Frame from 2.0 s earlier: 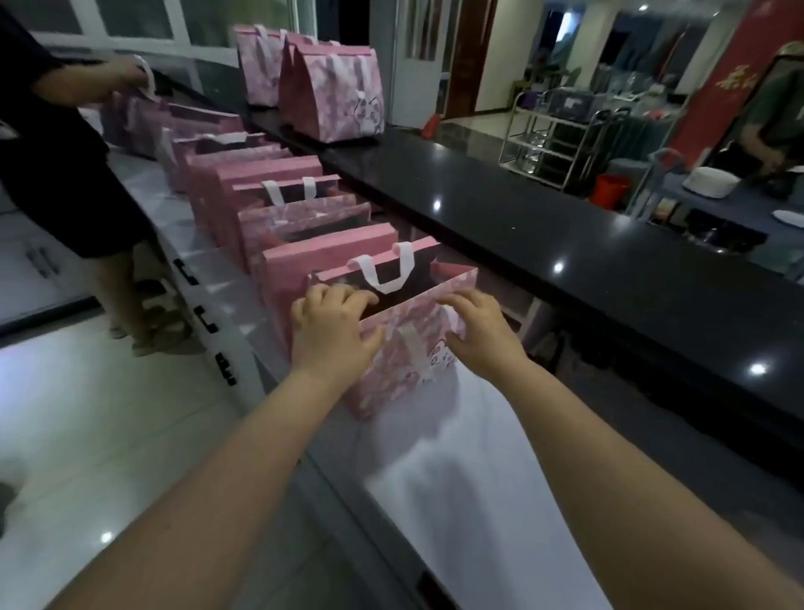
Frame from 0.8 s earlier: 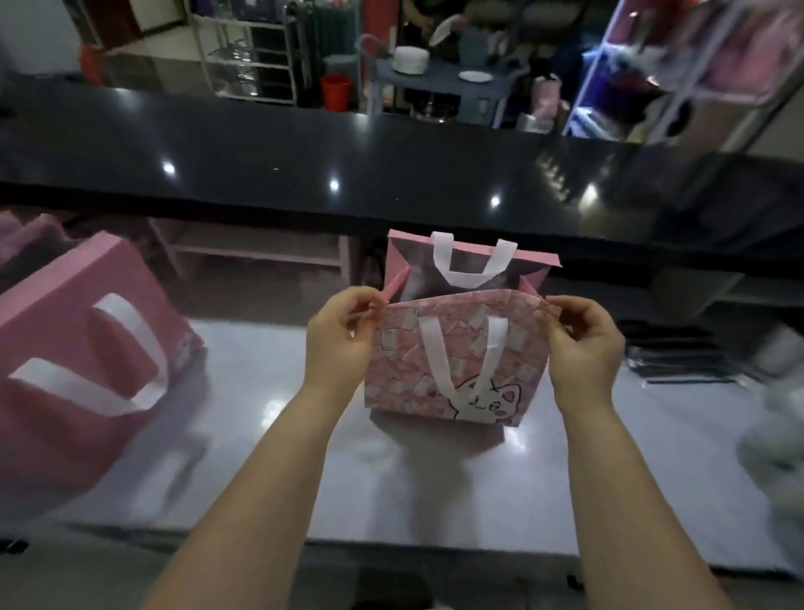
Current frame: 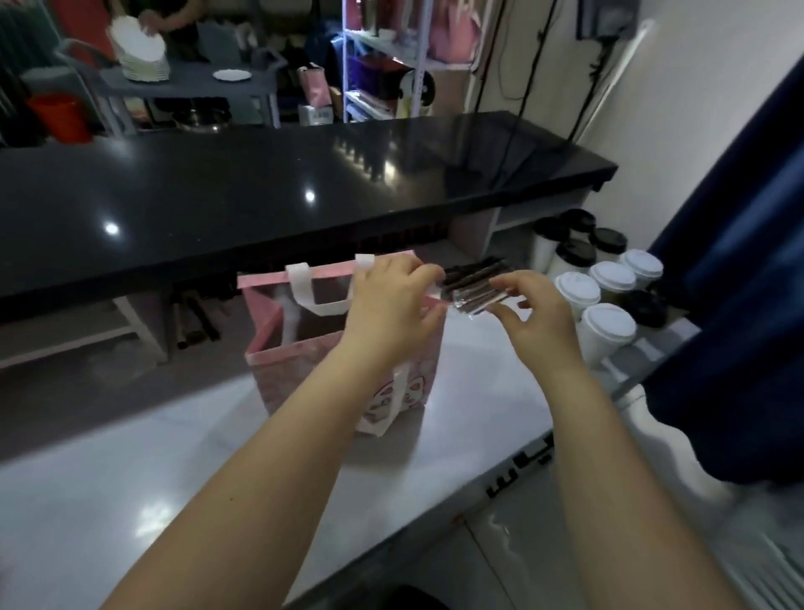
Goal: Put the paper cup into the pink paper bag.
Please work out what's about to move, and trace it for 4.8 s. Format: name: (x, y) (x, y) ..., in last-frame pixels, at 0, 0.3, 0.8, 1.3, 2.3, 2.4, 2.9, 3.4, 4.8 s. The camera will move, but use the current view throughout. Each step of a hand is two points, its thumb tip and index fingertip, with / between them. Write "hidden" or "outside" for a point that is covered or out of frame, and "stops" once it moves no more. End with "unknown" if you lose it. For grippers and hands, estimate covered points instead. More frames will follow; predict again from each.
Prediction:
pink cat-print bag with white handles: (329, 346) (329, 346) (329, 346) (329, 346) (329, 346) (360, 359) (358, 376) (359, 371) (367, 379)
white paper cup with white lid: (603, 335) (603, 335) (608, 329) (595, 319) (358, 228) (338, 245) (352, 322) (347, 335) (344, 356)
left hand: (445, 299)/(442, 268) (549, 315)/(544, 289) (577, 342)/(570, 320) (558, 317)/(549, 295) (297, 312)/(305, 295) (298, 321)/(304, 295) (324, 388)/(295, 270) (341, 409)/(299, 284) (308, 343)/(287, 298)
right hand: (493, 306)/(490, 284) (599, 336)/(602, 309) (605, 353)/(612, 321) (589, 331)/(594, 294) (350, 238)/(357, 171) (326, 254)/(332, 189) (339, 340)/(333, 281) (357, 354)/(344, 306) (342, 360)/(325, 323)

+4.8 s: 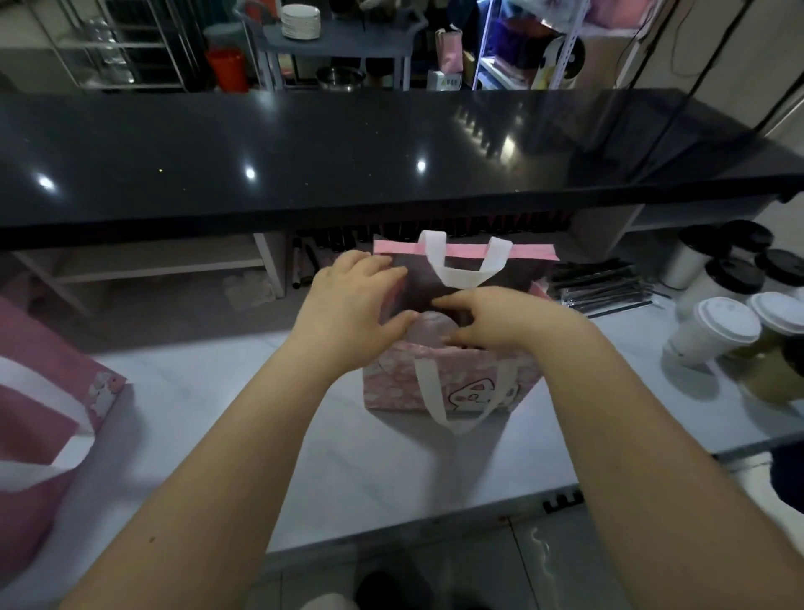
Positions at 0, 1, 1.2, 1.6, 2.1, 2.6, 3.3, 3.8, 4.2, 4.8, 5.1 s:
pink cat-print bag with white handles: (455, 358) (476, 327) (476, 327) (476, 327) (476, 327) (476, 327) (458, 348) (464, 349) (471, 349) (476, 344) (478, 342)
white paper cup with white lid: (712, 332) (712, 332) (712, 332) (700, 325) (666, 324) (641, 353) (568, 221) (524, 313) (489, 318) (484, 320) (476, 319)
left hand: (414, 311)/(402, 262) (719, 418)/(701, 383) (686, 370)/(670, 341) (670, 305)/(659, 281) (651, 310)/(633, 284) (618, 402)/(591, 379) (491, 304)/(480, 261) (485, 367)/(465, 242) (499, 384)/(464, 251) (504, 387)/(471, 259) (508, 384)/(471, 258)
right hand: (440, 335)/(429, 294) (783, 435)/(774, 395) (741, 397)/(733, 352) (702, 335)/(705, 280) (680, 339)/(658, 292) (650, 377)/(626, 313) (558, 238)/(573, 137) (524, 333)/(507, 267) (503, 322)/(482, 285) (499, 335)/(484, 287) (494, 335)/(470, 284)

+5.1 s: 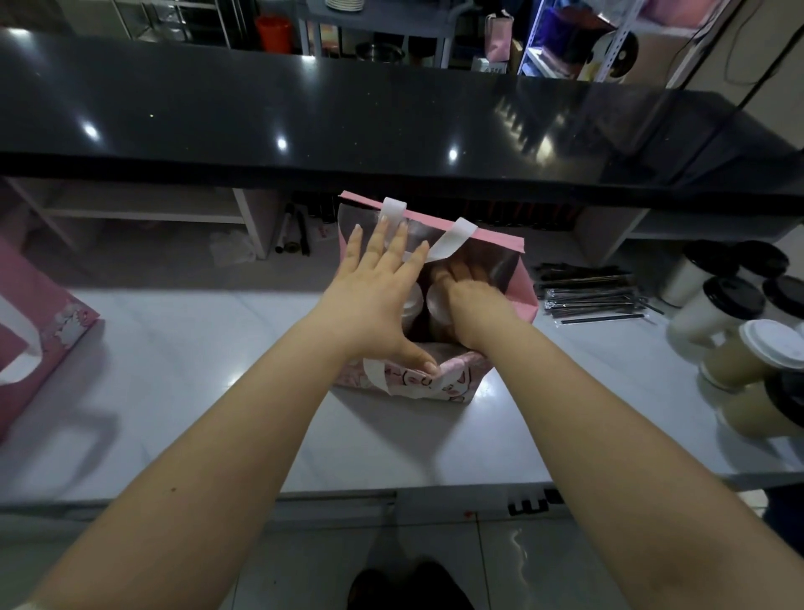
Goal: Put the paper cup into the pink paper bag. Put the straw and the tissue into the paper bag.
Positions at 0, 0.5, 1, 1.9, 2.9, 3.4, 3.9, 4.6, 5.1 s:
white paper cup with white lid: (438, 303) (431, 327) (432, 333) (458, 318) stops
bunch of wrapped black straws: hidden hidden hidden hidden hidden hidden hidden (579, 284) (591, 267)
left hand: (440, 366)/(425, 234) (441, 360)/(417, 232) (446, 349)/(430, 224) (430, 296)/(434, 239) (671, 449)/(652, 416) (587, 374)/(578, 349) (565, 312)/(553, 290) (551, 285)/(540, 269) (564, 284)/(556, 260)
right hand: (452, 321)/(436, 266) (419, 335)/(425, 287) (426, 340)/(417, 299) (460, 302)/(458, 289) (719, 451)/(699, 422) (629, 373)/(616, 354) (611, 314)/(597, 289) (578, 295)/(576, 287) (603, 269)/(600, 267)

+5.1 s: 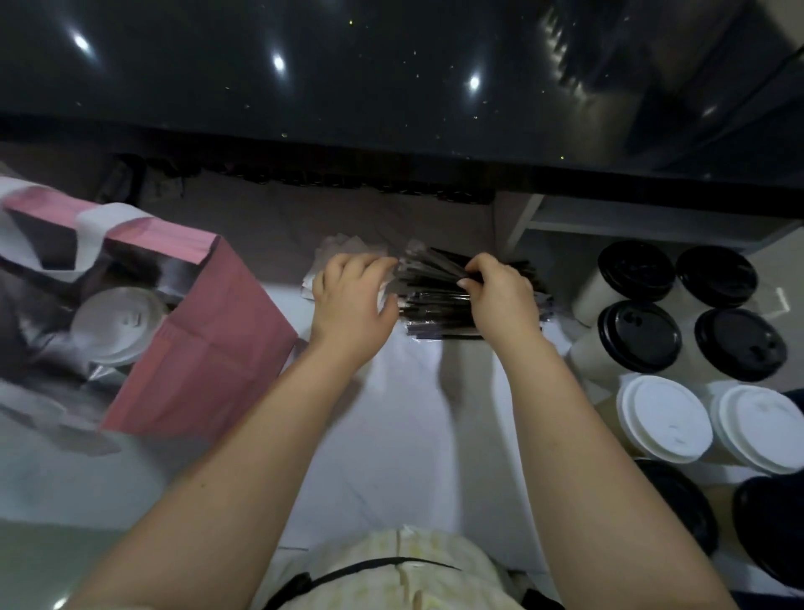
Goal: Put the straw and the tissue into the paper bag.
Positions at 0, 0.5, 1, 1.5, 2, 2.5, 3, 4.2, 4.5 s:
pink cat-print bag with white handles: (138, 327) (138, 327) (138, 327) (138, 327) (138, 327) (138, 327) (114, 346) (107, 339) (107, 339)
bunch of wrapped black straws: (455, 269) (438, 268) (471, 233) (415, 199) outside outside (100, 271) hidden hidden
left hand: (389, 295)/(390, 259) (378, 322)/(379, 285) (398, 289)/(400, 239) (296, 281)/(322, 208) (59, 235)/(62, 166) outside/(2, 212) outside outside outside
right hand: (467, 273)/(468, 269) (453, 282)/(450, 265) (480, 258)/(481, 253) (409, 231)/(407, 238) outside outside (111, 291)/(118, 255) outside outside

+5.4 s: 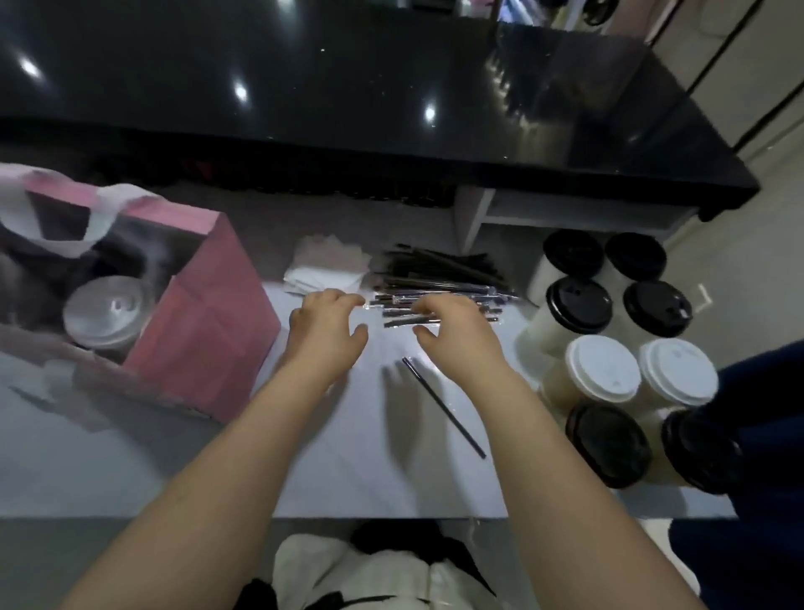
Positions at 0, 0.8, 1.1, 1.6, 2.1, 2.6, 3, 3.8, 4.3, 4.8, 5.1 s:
pink cat-print bag with white handles: (126, 308) (126, 308) (126, 308) (126, 308) (126, 308) (126, 308) (126, 308) (104, 327) (72, 334) (97, 326) (96, 321)
white paper tissue: hidden (332, 273) (331, 276) (364, 249) (351, 170) (202, 151) (121, 160) (190, 285) (190, 285) hidden hidden
left hand: (361, 325)/(359, 301) (323, 278)/(314, 251) (321, 280)/(312, 251) (332, 247)/(333, 205) (305, 170)/(294, 116) (102, 184)/(83, 118) outside/(8, 218) (36, 288)/(49, 162) outside outside outside
right hand: (420, 327)/(412, 308) (341, 268)/(345, 250) (345, 271)/(345, 264) (384, 243)/(378, 224) (389, 145)/(375, 129) (196, 125)/(161, 97) (36, 130)/outside (109, 208)/(84, 188) (165, 242)/(149, 217) (198, 284)/(220, 251) (135, 310)/(179, 281)

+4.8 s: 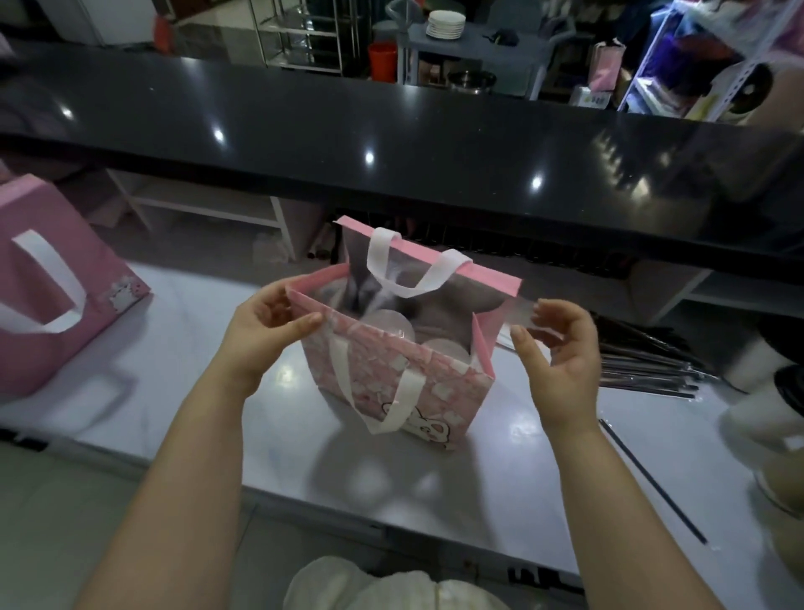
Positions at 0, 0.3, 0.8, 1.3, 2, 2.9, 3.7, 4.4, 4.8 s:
left hand: (323, 318)/(319, 282) (326, 319)/(323, 297) (327, 303)/(333, 299) (340, 306)/(343, 297) (354, 284)/(349, 265) (358, 285)/(355, 264) (350, 292)/(352, 276) (337, 295)/(340, 288) (345, 289)/(339, 277)
right hand: (511, 329)/(535, 305) (495, 345)/(482, 324) (487, 339)/(484, 321) (487, 319)/(493, 321) (494, 300)/(498, 284) (452, 262)/(445, 254) (508, 325)/(498, 312) (495, 315)/(507, 302) (490, 322)/(503, 280)

